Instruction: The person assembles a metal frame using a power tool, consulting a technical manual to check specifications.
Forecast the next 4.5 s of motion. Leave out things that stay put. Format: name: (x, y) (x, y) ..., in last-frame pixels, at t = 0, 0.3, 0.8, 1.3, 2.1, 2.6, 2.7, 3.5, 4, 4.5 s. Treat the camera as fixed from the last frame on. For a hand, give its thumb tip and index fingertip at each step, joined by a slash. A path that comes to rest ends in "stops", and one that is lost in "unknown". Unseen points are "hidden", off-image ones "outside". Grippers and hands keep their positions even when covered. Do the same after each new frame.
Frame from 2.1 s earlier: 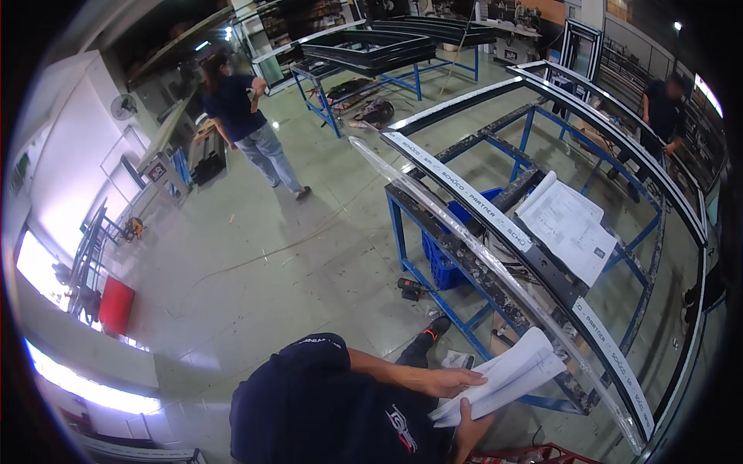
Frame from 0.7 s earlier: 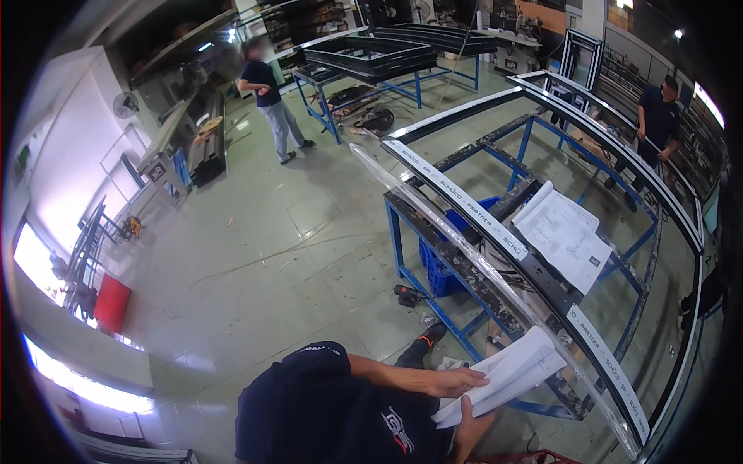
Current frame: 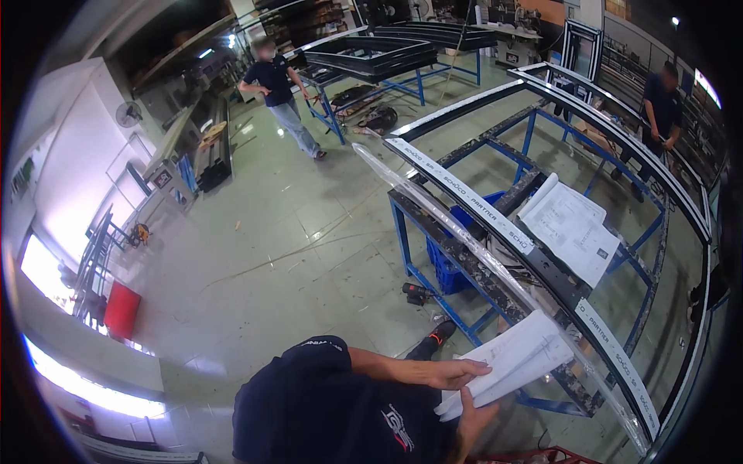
white stapled technical manual: (512, 363) (515, 359) (511, 343) (523, 273) (524, 212) (517, 221) (517, 221) (517, 217) (519, 220) (521, 235)
left hand: (491, 368)/(500, 371) (493, 364)/(504, 369) (491, 354)/(499, 358) (507, 285)/(510, 292) (515, 212)/(523, 227) (520, 227)/(522, 234) (520, 230)/(523, 236) (521, 222)/(528, 229) stops
right hand: (463, 391)/(495, 378) (464, 387)/(498, 376) (459, 375)/(497, 360) (480, 301)/(513, 292) (503, 231)/(515, 233) (509, 232)/(515, 239) (512, 231)/(517, 240) (521, 219)/(529, 226) (526, 226)/(538, 231) (537, 254)/(550, 260)

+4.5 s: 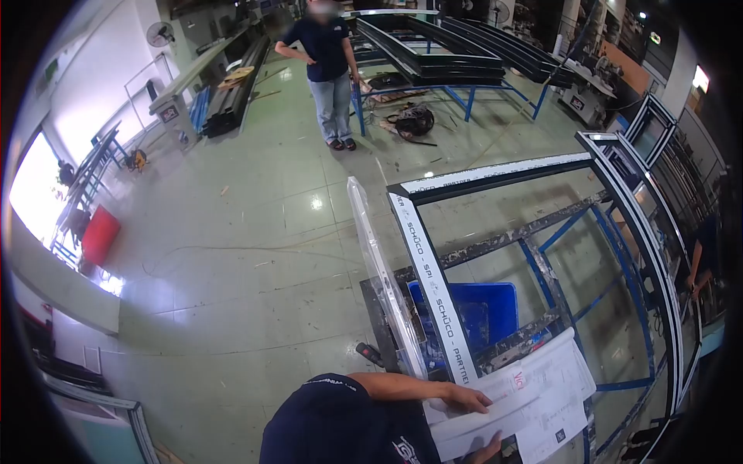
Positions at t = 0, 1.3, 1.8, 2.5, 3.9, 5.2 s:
white stapled technical manual: (485, 411) (487, 414) (488, 416) (490, 418) (483, 401) (478, 392)
left hand: (487, 412)/(494, 415) (497, 411)/(502, 413) (494, 410)/(500, 414) (490, 408)/(493, 413) (480, 368)/(484, 373) (446, 337)/(452, 338)
right hand: (489, 435)/(502, 434) (494, 437)/(517, 440) (509, 441)/(504, 427) (512, 442)/(505, 428) (514, 450)/(507, 434) (482, 453)/(496, 449)

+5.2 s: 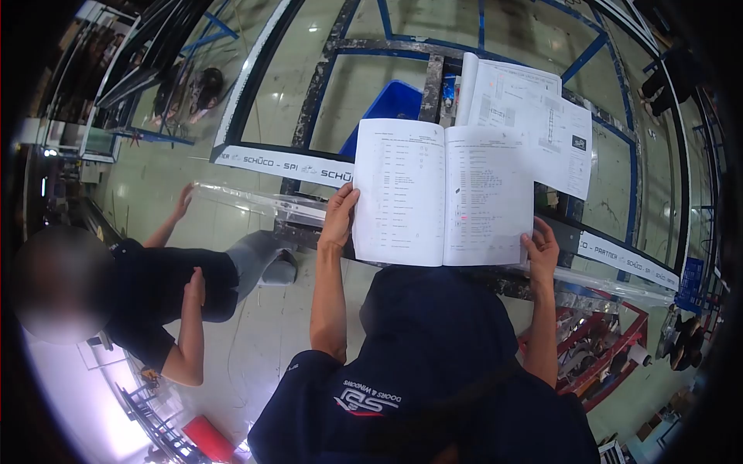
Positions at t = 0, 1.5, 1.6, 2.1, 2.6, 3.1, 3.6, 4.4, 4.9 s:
left hand: (357, 192)/(364, 185) (374, 191)/(366, 183) (373, 191)/(365, 183) (373, 190)/(365, 183) (372, 196)/(364, 188) (357, 192)/(363, 187) (360, 196)/(365, 192) stops
right hand: (523, 237)/(532, 219) (387, 226)/(384, 188) (386, 226)/(383, 188) (436, 211)/(445, 209) (504, 244)/(518, 239) (528, 239)/(531, 239) (427, 266)/(431, 260) (474, 249)/(506, 224) (464, 244)/(517, 222)

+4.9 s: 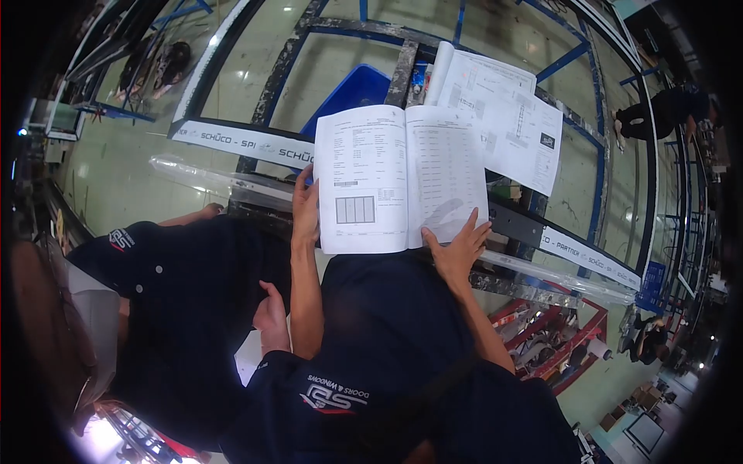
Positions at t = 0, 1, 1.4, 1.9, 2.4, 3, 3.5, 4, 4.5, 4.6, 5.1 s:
white stapled technical manual: (404, 179) (404, 179) (407, 176) (402, 174) (398, 173) (396, 171) (397, 173) (389, 163) (392, 165) (390, 166) (384, 179)
left hand: (322, 177)/(321, 167) (323, 188)/(329, 179) (333, 200)/(343, 183) (329, 184)/(319, 165) (320, 187)/(320, 175) (320, 190)/(325, 180) (325, 202)/(327, 188) (336, 194)/(337, 184) (318, 187)/(337, 181) (313, 189)/(332, 182) (295, 187)/(318, 179)
right hand: (425, 232)/(480, 212) (480, 229)/(491, 225) (358, 248)/(400, 179) (456, 207)/(488, 179) (362, 241)/(388, 183) (363, 232)/(385, 186) (451, 209)/(479, 186) (381, 232)/(396, 194) (416, 207)/(424, 184) (453, 199)/(454, 181) (472, 211)/(474, 198)

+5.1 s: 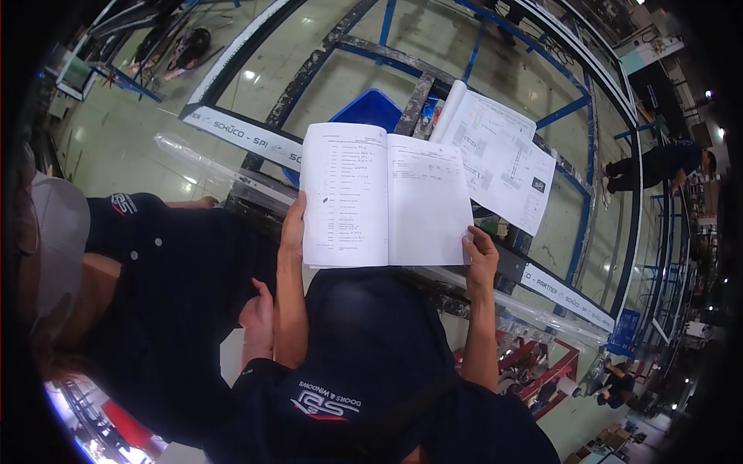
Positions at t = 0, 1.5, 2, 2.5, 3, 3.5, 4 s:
white stapled technical manual: (388, 198) (411, 206) (430, 209) (416, 205) (441, 214) (429, 212) (429, 213)
left hand: (303, 192)/(325, 188) (357, 185)/(374, 184) (398, 192)/(406, 195) (344, 179)/(349, 173) (365, 188)/(372, 183) (365, 189)/(369, 177) (362, 190)/(359, 176)
right hand: (464, 239)/(467, 228) (480, 245)/(449, 244) (473, 243)/(452, 240) (487, 246)/(475, 246) (410, 241)/(405, 229) (457, 251)/(471, 243) (478, 256)/(489, 249)

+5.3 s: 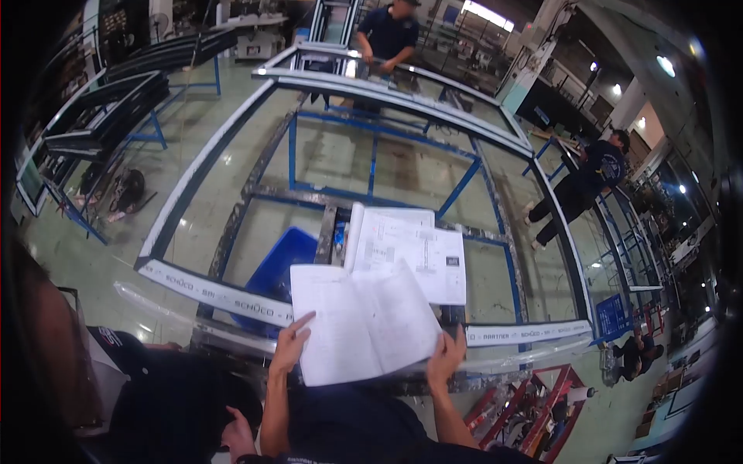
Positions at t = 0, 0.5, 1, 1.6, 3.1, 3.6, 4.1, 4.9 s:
left hand: (308, 328)/(311, 311) (301, 324)/(298, 322) (302, 325)/(304, 321) (304, 327)/(305, 320) (300, 332)/(297, 320) (304, 333)/(295, 316) (306, 335)/(295, 314) (320, 332)/(312, 316)
right hand: (436, 337)/(437, 332) (425, 351)/(436, 346) (431, 345)/(435, 344) (428, 355)/(436, 351) (437, 351)/(440, 351) stops

